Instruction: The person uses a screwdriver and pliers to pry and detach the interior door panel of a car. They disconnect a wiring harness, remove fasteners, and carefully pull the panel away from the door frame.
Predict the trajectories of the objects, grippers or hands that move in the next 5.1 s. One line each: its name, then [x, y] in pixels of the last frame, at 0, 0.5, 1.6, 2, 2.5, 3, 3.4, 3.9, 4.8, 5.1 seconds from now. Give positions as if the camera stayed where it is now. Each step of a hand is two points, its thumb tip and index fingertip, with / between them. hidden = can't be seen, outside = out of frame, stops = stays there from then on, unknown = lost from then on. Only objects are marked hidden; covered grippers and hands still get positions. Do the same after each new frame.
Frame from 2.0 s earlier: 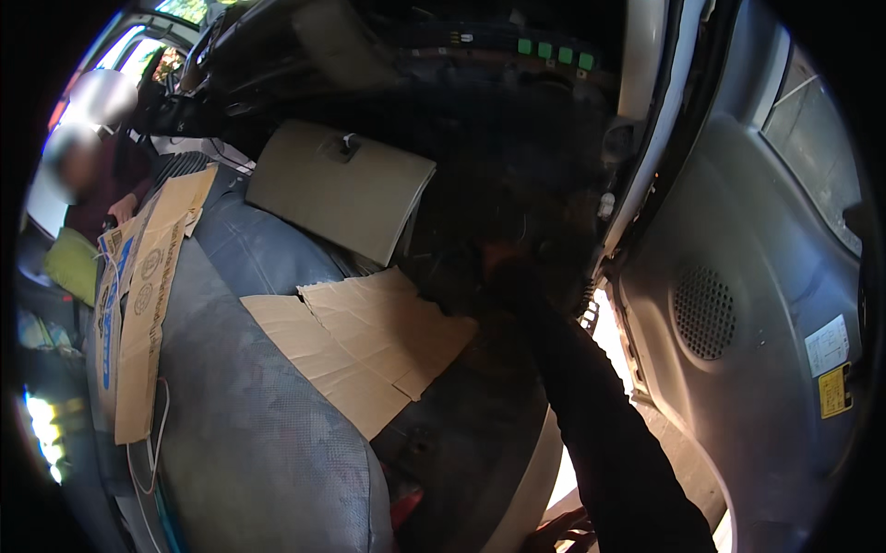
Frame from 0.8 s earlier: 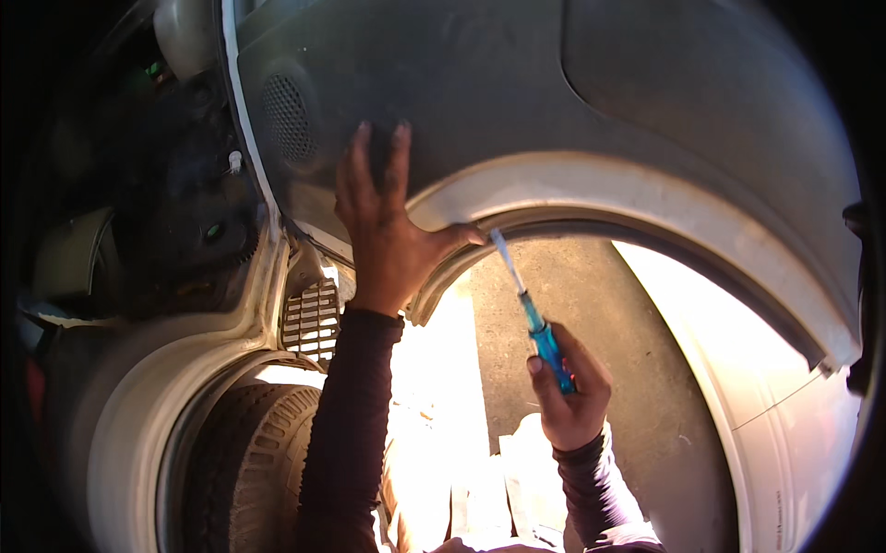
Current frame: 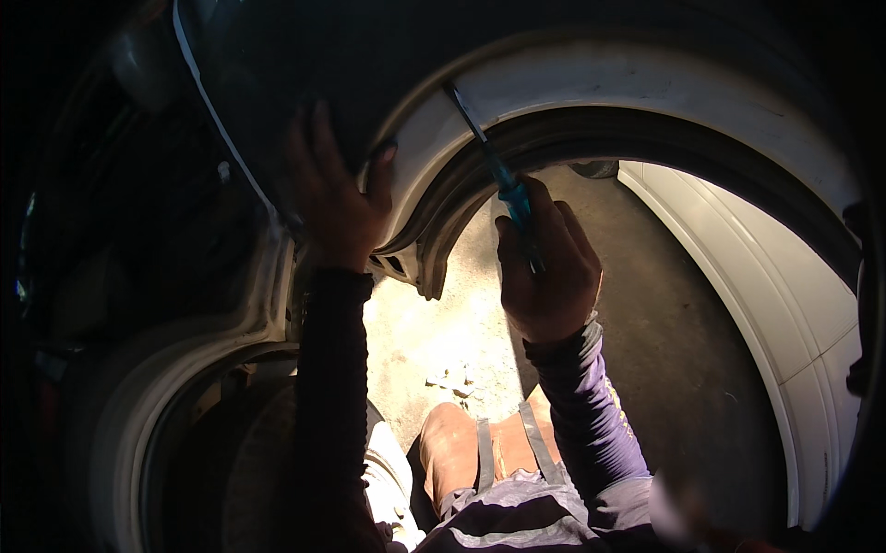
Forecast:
teal-handled flathead screwdriver: [504, 182] [497, 186] [475, 176] [433, 178] [466, 145] [400, 132] [400, 125] [405, 125] [401, 136] [426, 176]
left hand: [405, 147]/[317, 99] [436, 122]/[349, 34] [410, 115]/outside [411, 119]/outside [421, 119]/outside [426, 98]/[305, 8] [375, 92]/[267, 16] [350, 103]/[247, 39] [321, 98]/[246, 36] [357, 114]/[283, 6]
right hand: [509, 222]/[523, 172] [504, 230]/[517, 165] [487, 223]/[489, 163] [439, 244]/[462, 164] [477, 213]/[497, 137] [374, 236]/[426, 146] [376, 240]/[413, 131] [361, 249]/[445, 135] [362, 253]/[434, 144] [429, 272]/[445, 190]

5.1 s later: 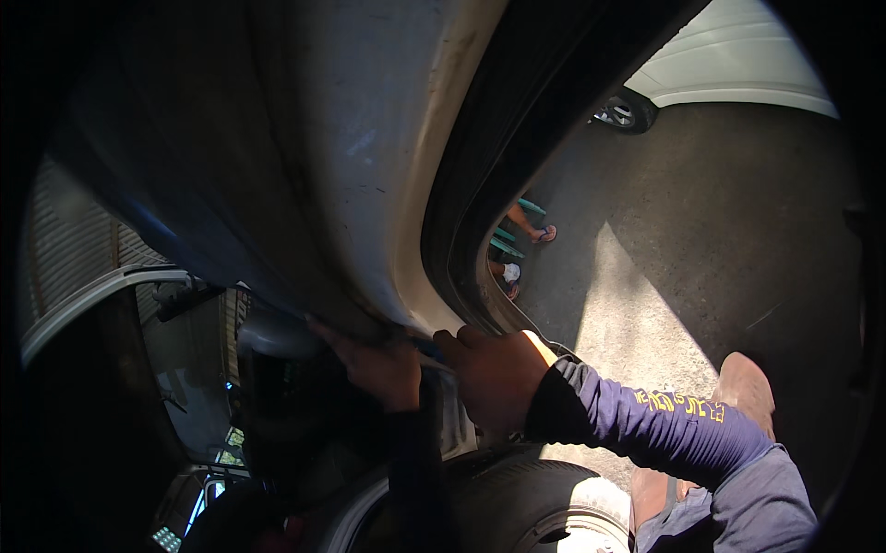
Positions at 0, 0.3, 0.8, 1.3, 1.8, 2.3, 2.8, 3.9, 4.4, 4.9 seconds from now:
teal-handled flathead screwdriver: [428, 348] [486, 368] [324, 272] [316, 414] [288, 467] hidden hidden hidden hidden hidden
black window switch panel: hidden hidden [193, 292] [193, 292] [193, 292] [193, 292] [193, 292] [202, 297] [213, 294] [214, 290]
left hand: [395, 327]/[313, 321] [407, 325]/[317, 307] [404, 328]/[323, 296] [424, 315]/[367, 305] [421, 483]/[434, 472] outside [227, 326]/[240, 322] [193, 294]/[221, 288] [193, 283]/[234, 281] [195, 287]/[234, 277]
right hand: [467, 390]/[444, 346] [554, 394]/[496, 348] [391, 291]/[294, 260] [320, 435]/[315, 406] [291, 472]/[294, 457] [407, 477]/[415, 459] [220, 360]/[228, 361] [197, 277]/[194, 269] stops

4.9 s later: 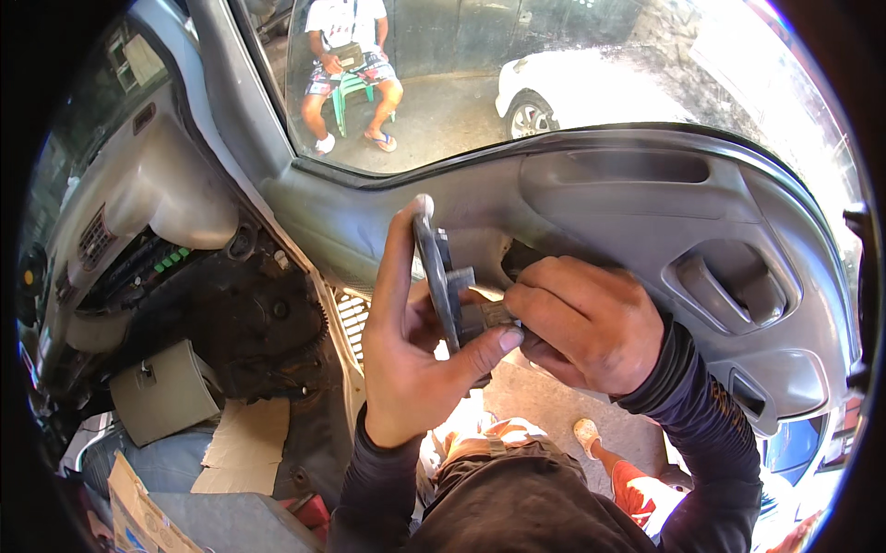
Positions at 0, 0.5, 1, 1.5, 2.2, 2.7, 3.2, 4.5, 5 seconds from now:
black window switch panel: [443, 288] [436, 299] [428, 313] [429, 284] [434, 323] [444, 380] [447, 384] stops
wiring harness with white plug: [496, 317] [493, 321] [492, 326] [497, 318] [491, 327] [493, 325] [490, 316] [502, 342] [504, 341]
left hand: [515, 341]/[411, 220] [509, 345]/[389, 230] [515, 349]/[383, 241] [517, 332]/[394, 212] [506, 351]/[427, 247] [508, 363]/[474, 351] [504, 345]/[469, 353] [502, 368]/[464, 352] [501, 360]/[472, 351]
right hand: [526, 335]/[527, 311] [526, 335]/[528, 310] [520, 353]/[519, 308] [524, 343]/[517, 305] [532, 326]/[511, 291] [536, 333]/[518, 313] [507, 325]/[510, 318] [508, 353]/[521, 328] [520, 344]/[529, 333]

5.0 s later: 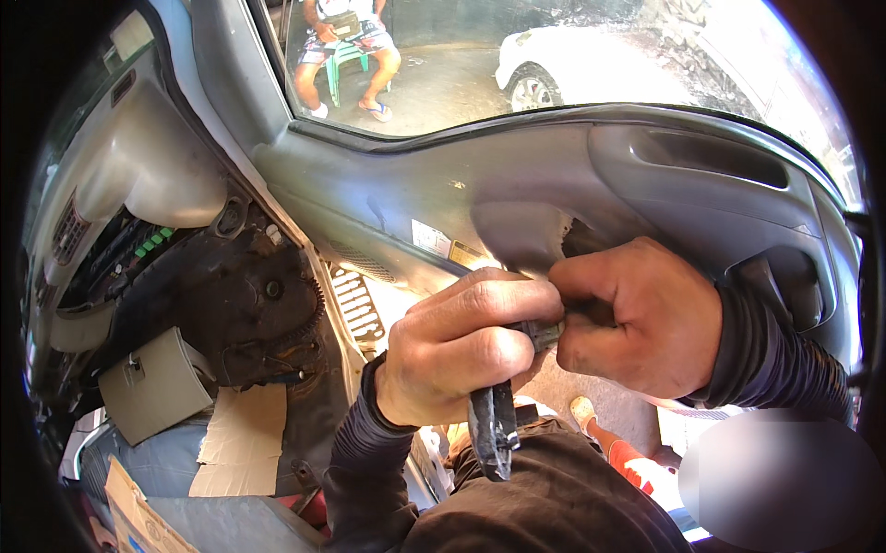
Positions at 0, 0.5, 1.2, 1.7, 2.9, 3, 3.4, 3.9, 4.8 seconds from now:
black window switch panel: [491, 394] [492, 397] [482, 378] [497, 375] [507, 337] [509, 336] [254, 313] hidden hidden
wiring harness with white plug: [545, 333] [557, 329] [551, 317] [553, 316] [536, 307] [536, 306] [537, 298] [670, 316] [624, 328]
left hand: [550, 358]/[526, 352] [571, 347]/[515, 341] [571, 351]/[503, 319] [572, 356]/[512, 320] [564, 356]/[507, 297] [565, 362]/[506, 298] [322, 322]/[268, 302] [252, 368]/[249, 375] [297, 332]/[283, 332]
right hand: [573, 340]/[580, 328] [622, 316]/[587, 257] [604, 332]/[583, 300] [597, 346]/[581, 305] [597, 353]/[574, 314] [597, 354]/[575, 316] [591, 300]/[599, 278] [674, 325]/[675, 298] [568, 421]/[562, 417]

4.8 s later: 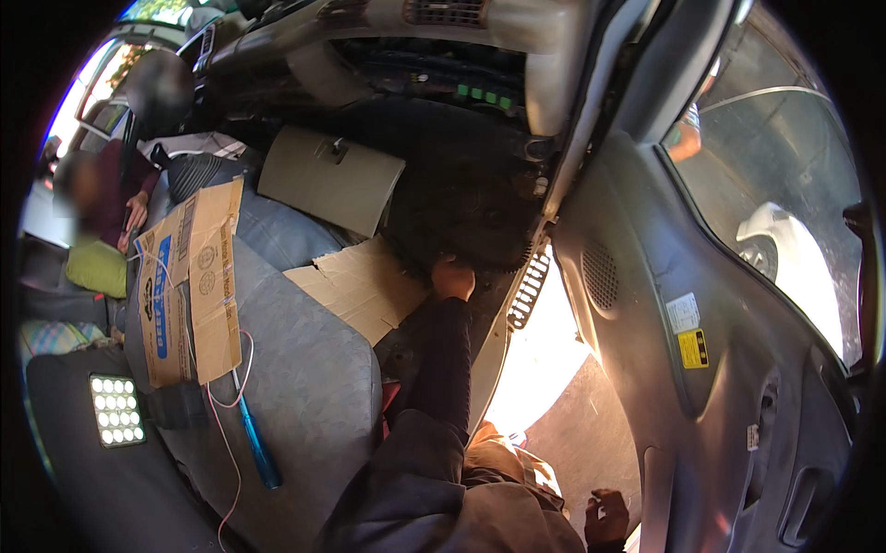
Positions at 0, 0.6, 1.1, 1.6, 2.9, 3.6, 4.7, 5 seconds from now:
blue-handled screwdriver: [257, 442] [257, 442] [257, 442] hidden hidden hidden outside outside
left hand: [461, 265]/[449, 255] [474, 291]/[455, 269] [251, 457]/[238, 458] unknown
right hand: [594, 503]/[593, 496] [563, 432]/[562, 425] [509, 490]/[510, 482] outside unknown

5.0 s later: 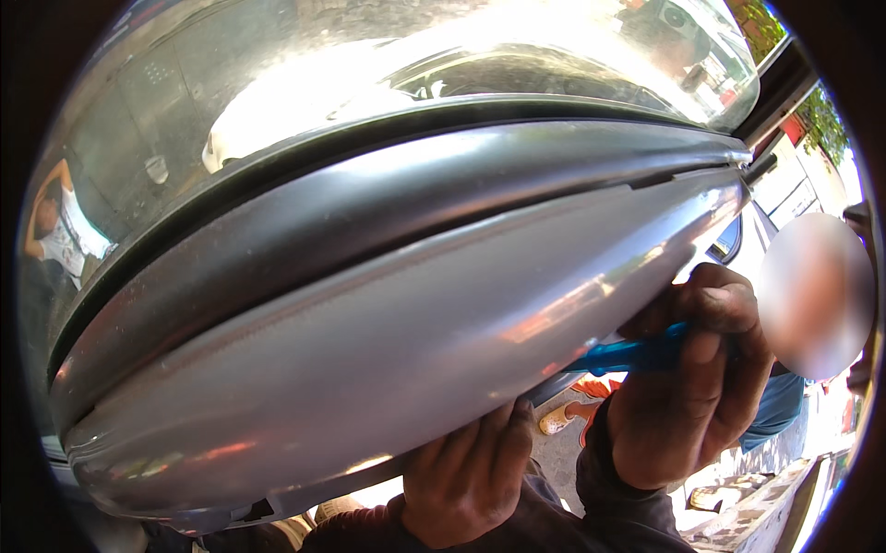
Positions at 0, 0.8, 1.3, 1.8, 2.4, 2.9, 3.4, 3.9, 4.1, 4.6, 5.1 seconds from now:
blue-handled screwdriver: [630, 357] [683, 400] [675, 401] [594, 374] [577, 375] [606, 361] [597, 349] [598, 362] [594, 356] [624, 353] [620, 355]
left hand: [526, 419]/[512, 415] [522, 425]/[514, 438] [519, 434]/[514, 438] [535, 396]/[523, 363] [541, 386]/[532, 382] [547, 381]/[544, 374] [561, 372]/[548, 372] [561, 384]/[554, 375] [565, 377]/[554, 376] [573, 392]/[558, 389] [567, 375]/[553, 369]
right hand: [718, 369]/[707, 304] [729, 418]/[699, 345] [739, 420]/[695, 365] [698, 440]/[668, 356] [778, 378]/[687, 350] [776, 384]/[699, 311] [773, 356]/[693, 346] [776, 363]/[690, 334] [775, 337]/[694, 350] [761, 323]/[704, 274] [757, 319]/[705, 297]

